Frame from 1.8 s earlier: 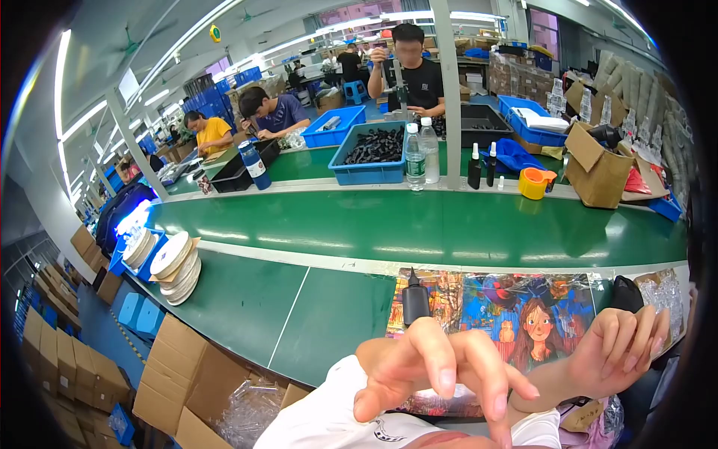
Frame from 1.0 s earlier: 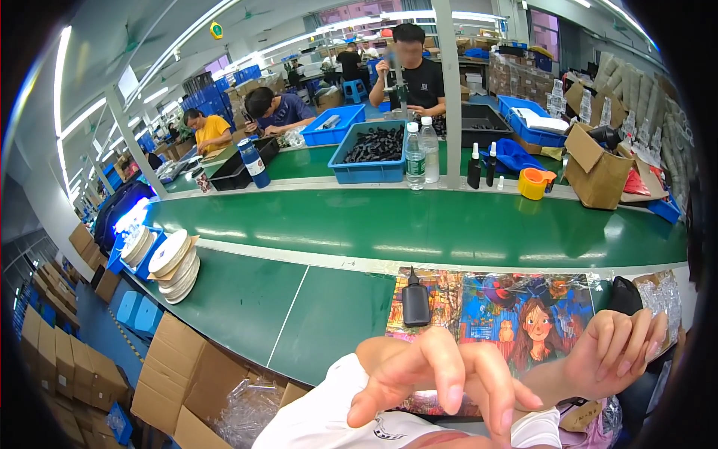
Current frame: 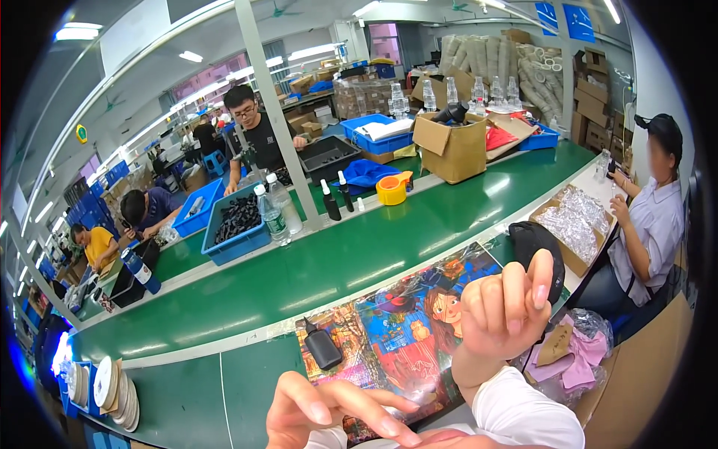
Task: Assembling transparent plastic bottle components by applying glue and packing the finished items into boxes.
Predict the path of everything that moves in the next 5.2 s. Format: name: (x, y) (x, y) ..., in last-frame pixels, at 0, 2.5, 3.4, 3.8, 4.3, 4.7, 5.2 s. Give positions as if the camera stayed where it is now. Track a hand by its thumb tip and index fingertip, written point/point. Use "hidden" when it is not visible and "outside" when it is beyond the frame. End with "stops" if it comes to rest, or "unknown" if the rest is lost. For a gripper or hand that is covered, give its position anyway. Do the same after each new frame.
left hand: outside/(329, 410) outside/(345, 419) outside/(333, 417) outside/(359, 430) outside/(362, 429) outside/(396, 437) outside/(395, 437)
right hand: (539, 290)/(540, 299) (537, 292)/(540, 299) (513, 291)/(516, 300) (532, 295)/(534, 300) (581, 298)/(580, 303) (601, 308)/(593, 307) (594, 313)/(594, 304)

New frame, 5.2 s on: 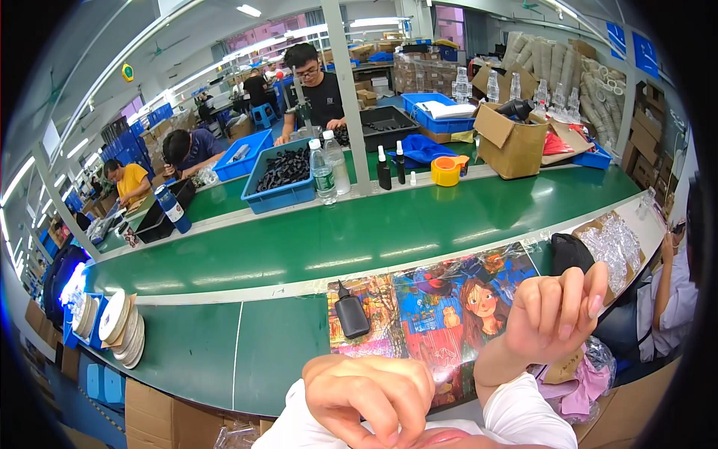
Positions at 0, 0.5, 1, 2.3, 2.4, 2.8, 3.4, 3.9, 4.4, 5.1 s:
left hand: outside/(395, 438) outside/(365, 422) (281, 434)/(262, 394) (282, 422)/(276, 396) (285, 419)/(279, 393) (288, 416)/(285, 388) (269, 414)/(284, 387) (331, 445)/(341, 425) (423, 429)/(428, 405) (500, 446)/(504, 435)
right hand: (594, 314)/(594, 304) (589, 318)/(596, 298) (580, 440)/(656, 335) (599, 432)/(660, 344) (601, 433)/(661, 349) unknown

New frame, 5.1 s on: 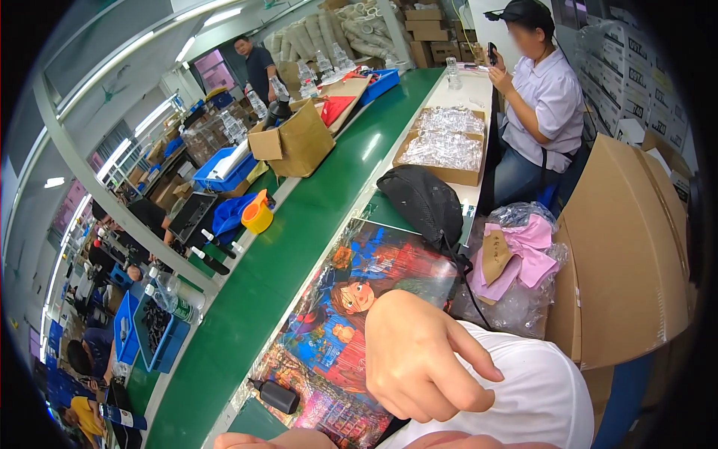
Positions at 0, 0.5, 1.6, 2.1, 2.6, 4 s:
left hand: (444, 415)/(431, 409) outside outside outside outside (444, 398)/(436, 398)
right hand: (514, 377)/(495, 398) (488, 393)/(457, 394) (485, 392)/(454, 386) (496, 397)/(468, 395) (496, 393)/(464, 391) (487, 399)/(456, 397)

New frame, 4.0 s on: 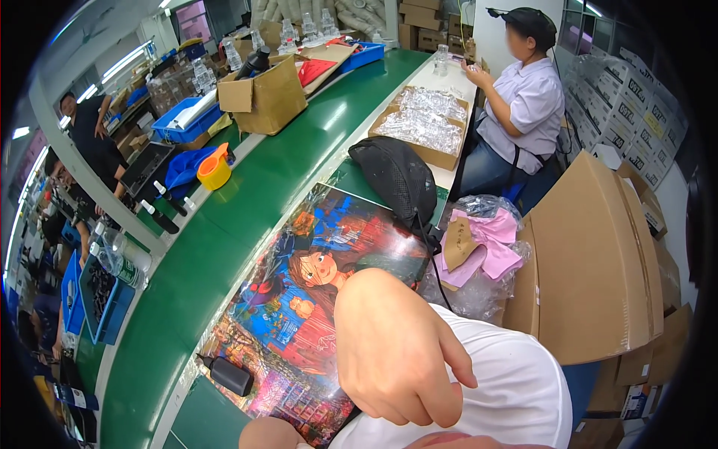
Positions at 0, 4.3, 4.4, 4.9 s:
left hand: (431, 387)/(427, 388) (501, 313)/(478, 292) (500, 309)/(477, 288) (500, 273)/(472, 257)

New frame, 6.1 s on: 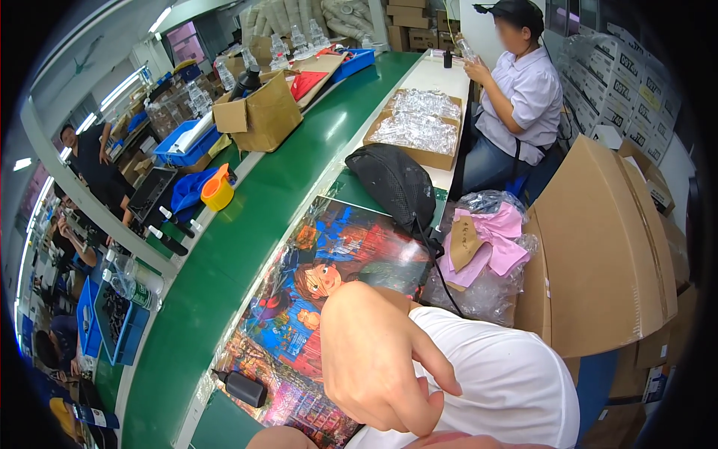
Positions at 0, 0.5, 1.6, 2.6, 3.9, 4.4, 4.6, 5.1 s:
black glue bottle with nozzle: (245, 388) (245, 388) (245, 388) (245, 388) (220, 374) (179, 394) (164, 380) (136, 429)
transparent plastic bottle component: hidden hidden hidden hidden hidden outside outside (223, 401)
right hand: (471, 394)/(437, 394) (458, 393)/(425, 391) (253, 234)/(249, 234) (238, 356)/(223, 373) (252, 314)/(240, 293) (201, 293)/(189, 301) (198, 278)/(177, 282) (206, 340)/(191, 319)

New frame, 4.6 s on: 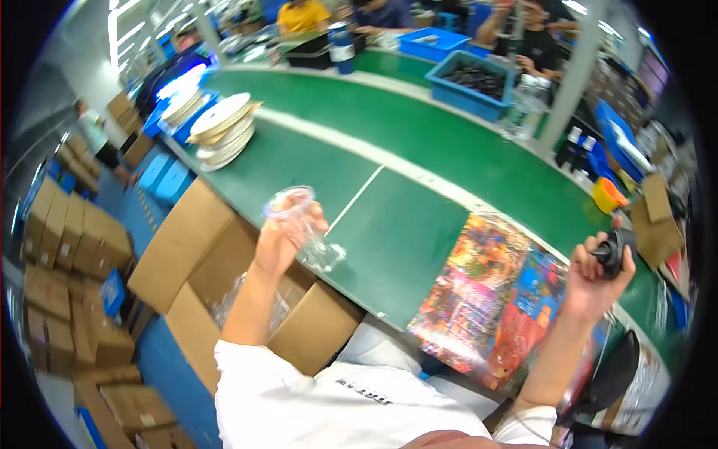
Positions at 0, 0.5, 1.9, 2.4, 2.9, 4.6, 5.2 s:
black glue bottle with nozzle: (615, 249) (589, 244) (587, 272) (585, 270) hidden (585, 270) hidden
transparent plastic bottle component: (303, 228) (487, 239) (491, 244) (492, 245) (492, 246) (493, 241) (492, 237)
left hand: (292, 223)/(305, 197) (499, 269)/(505, 231) (497, 280)/(509, 221) unknown
right hand: (627, 250)/(614, 218) (580, 248)/(593, 233) (569, 263)/(587, 242) (566, 261)/(584, 241) unknown

